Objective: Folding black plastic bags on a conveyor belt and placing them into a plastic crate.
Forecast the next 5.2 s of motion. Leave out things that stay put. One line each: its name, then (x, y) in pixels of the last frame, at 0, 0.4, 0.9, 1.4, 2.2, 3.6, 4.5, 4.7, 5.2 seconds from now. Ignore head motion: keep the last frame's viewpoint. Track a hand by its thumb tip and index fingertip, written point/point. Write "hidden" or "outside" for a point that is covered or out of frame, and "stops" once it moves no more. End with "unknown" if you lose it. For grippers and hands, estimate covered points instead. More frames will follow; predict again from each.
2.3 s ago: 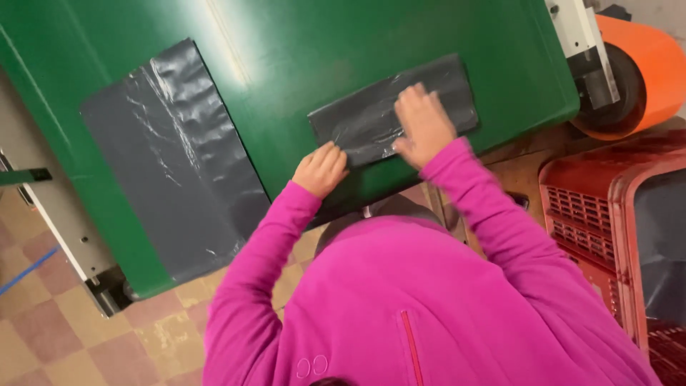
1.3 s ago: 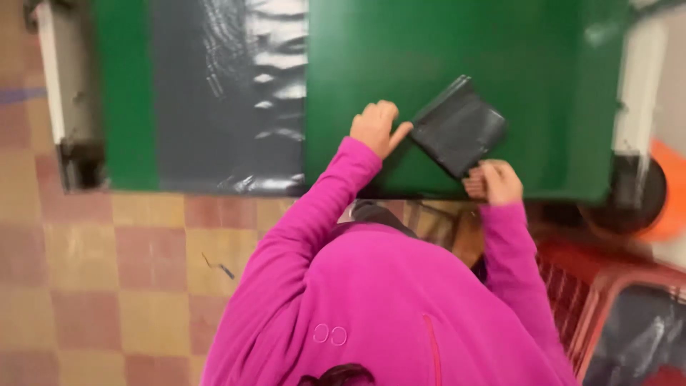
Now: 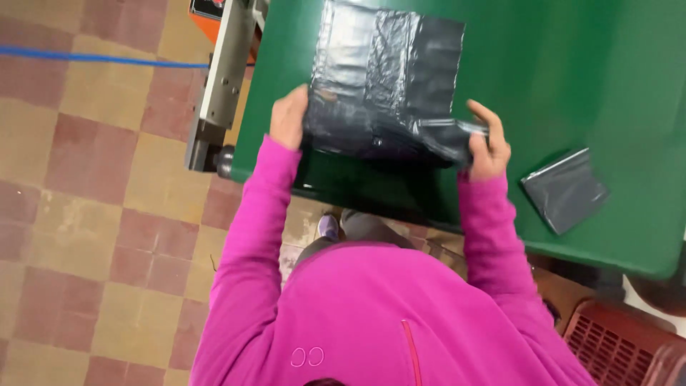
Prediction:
black plastic bag: (386, 91) (374, 96) (371, 102) (370, 122) (381, 144) (484, 153) (473, 261) (552, 326) (566, 357)
left hand: (302, 89)/(322, 90) (326, 59)/(320, 49) (381, 87)/(373, 69) (289, 72)/(318, 74) (358, 144)/(358, 152) (519, 155)/(502, 148) (570, 326)/(599, 330) outside outside
right hand: (477, 131)/(474, 106) (435, 50)/(440, 59) (418, 48)/(423, 33) (421, 144)/(418, 138) (372, 195)/(363, 186) (548, 180)/(575, 179) (558, 329)/(583, 322) outside outside

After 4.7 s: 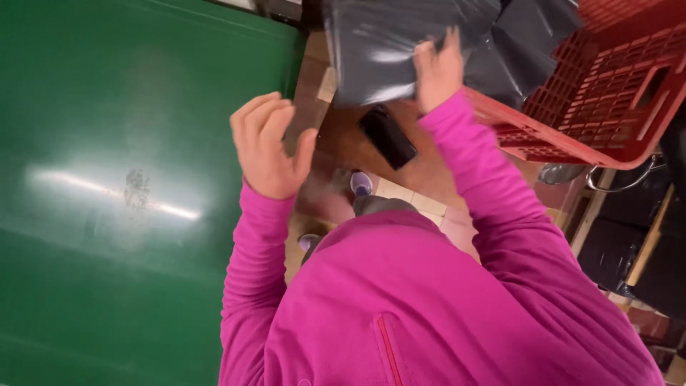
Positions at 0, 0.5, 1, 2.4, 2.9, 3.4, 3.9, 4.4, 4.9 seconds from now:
black plastic bag: (386, 48) (462, 34) (472, 20) hidden hidden hidden hidden hidden hidden
black plastic bag: hidden hidden (165, 242) outside outside (42, 20) (112, 26) outside (180, 6)
left hand: (310, 121)/(291, 103) (448, 84)/(477, 28) (471, 47)/outside outside outside (16, 44)/(14, 13) (47, 94)/(40, 87) (125, 16)/outside (167, 79)/(161, 79)
right hand: (423, 44)/(447, 23) (474, 58)/(496, 41) (488, 54)/(500, 53) outside unknown

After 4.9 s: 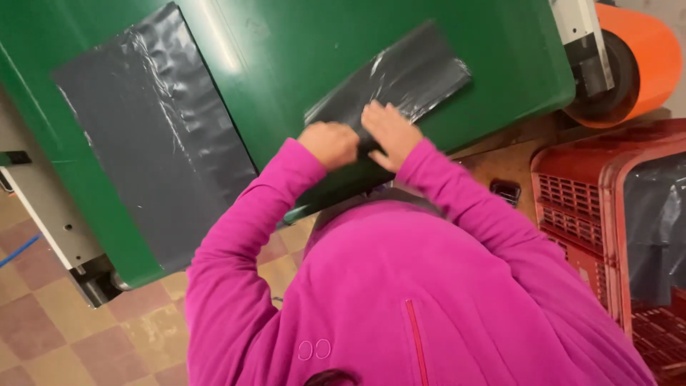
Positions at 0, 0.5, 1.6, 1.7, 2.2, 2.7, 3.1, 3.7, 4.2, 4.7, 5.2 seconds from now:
black plastic bag: (391, 88) (376, 82) (389, 105) (389, 105) (389, 105) (389, 105) (389, 105) (389, 105) (389, 105) (389, 105) hidden
black plastic bag: (155, 137) (155, 137) (152, 168) (145, 161) (159, 77) (142, 81) (113, 103) (94, 131) (140, 123) (147, 126) (296, 108)
left hand: (355, 146)/(350, 141) (336, 92)/(322, 95) (79, 283)/(79, 281) (35, 266)/(39, 269) (48, 81)/(38, 72) (83, 85)/(49, 59) outside/(55, 78) (67, 177)/(60, 171) (99, 113)/(128, 134) (112, 110)/(91, 105) (282, 79)/(269, 71)
right hand: (377, 150)/(367, 117) (401, 96)/(392, 92) (242, 239)/(246, 242) (238, 209)/(247, 214) (172, 12)/(180, 23) (151, 19)/outside (126, 98)/(112, 95) (130, 158)/(114, 146) (176, 163)/(166, 156) (192, 139)/(195, 138) (342, 95)/(364, 83)

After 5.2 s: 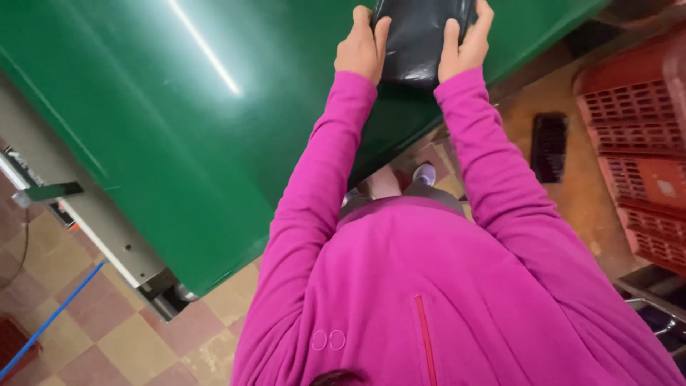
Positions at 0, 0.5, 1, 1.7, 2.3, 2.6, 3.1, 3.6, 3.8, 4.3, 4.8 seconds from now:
black plastic bag: (418, 41) outside (510, 32) outside outside outside hidden hidden hidden hidden hidden
black plastic bag: hidden hidden hidden hidden (357, 93) (357, 93) (330, 133) (329, 12) (325, 1) outside (318, 5)
left hand: (384, 20)/(365, 18) (405, 11)/(375, 4) (416, 56)/(416, 38) (534, 122)/(553, 98) (421, 165)/(408, 141) (411, 164)/(390, 133) (421, 176)/(421, 166) outside outside/(274, 1) outside (266, 46)/(309, 27)
right hand: (449, 22)/outside (439, 15)/outside (444, 48)/outside outside (516, 155)/(516, 142) (462, 137)/(451, 124) (513, 95)/(504, 78) outside outside outside outside

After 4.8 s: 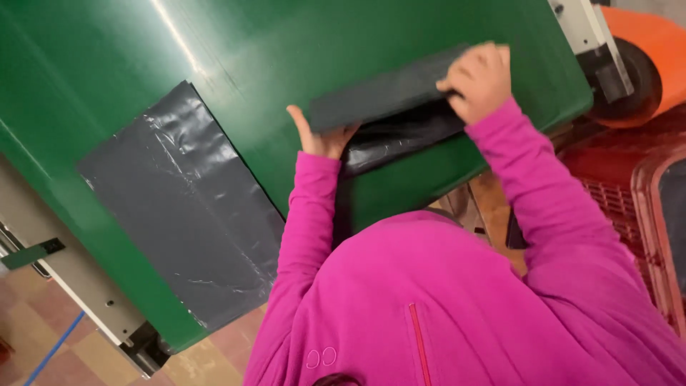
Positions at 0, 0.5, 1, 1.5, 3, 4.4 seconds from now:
black plastic bag: (394, 107) (420, 126) (431, 130) (417, 143) (408, 144) (408, 144)
black plastic bag: (184, 204) (184, 204) (184, 204) (184, 204) (217, 240) (212, 163)
left hand: (293, 103)/(338, 90) (375, 132)/(354, 104) (416, 161)/(389, 119) (412, 198)/(406, 191) (187, 336)/(192, 321) (174, 178)/(185, 164)
right hand: (447, 85)/(445, 85) (449, 143)/(449, 134) (432, 127)/(448, 80) (423, 202)/(406, 187) (288, 309)/(286, 297) (198, 126)/(189, 113)

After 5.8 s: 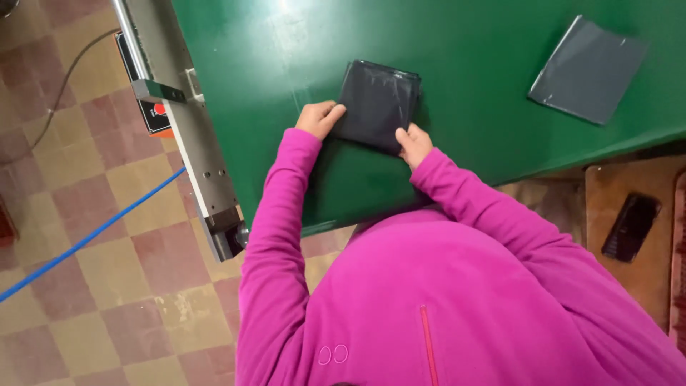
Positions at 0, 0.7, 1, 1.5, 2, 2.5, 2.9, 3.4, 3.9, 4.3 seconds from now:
black plastic bag: (377, 105) (550, 87) (556, 62) (527, 89) (641, 206) outside hidden hidden hidden hidden
left hand: (338, 103)/(335, 113) (513, 84)/(506, 76) (534, 46)/(519, 45) (512, 79)/(497, 64) (646, 201)/(685, 186) (628, 251)/(651, 239) (512, 194)/(488, 208) (459, 134)/(456, 128) (494, 119)/(503, 107) (496, 17)/(490, 3)
right hand: (396, 130)/(388, 121) (567, 90)/(601, 69) (589, 52)/(625, 31) (546, 86)/(597, 52) (639, 204)/(664, 188) outside (635, 168)/(642, 161) (585, 92)/(562, 98) (590, 111)/(565, 96) (633, 36)/outside

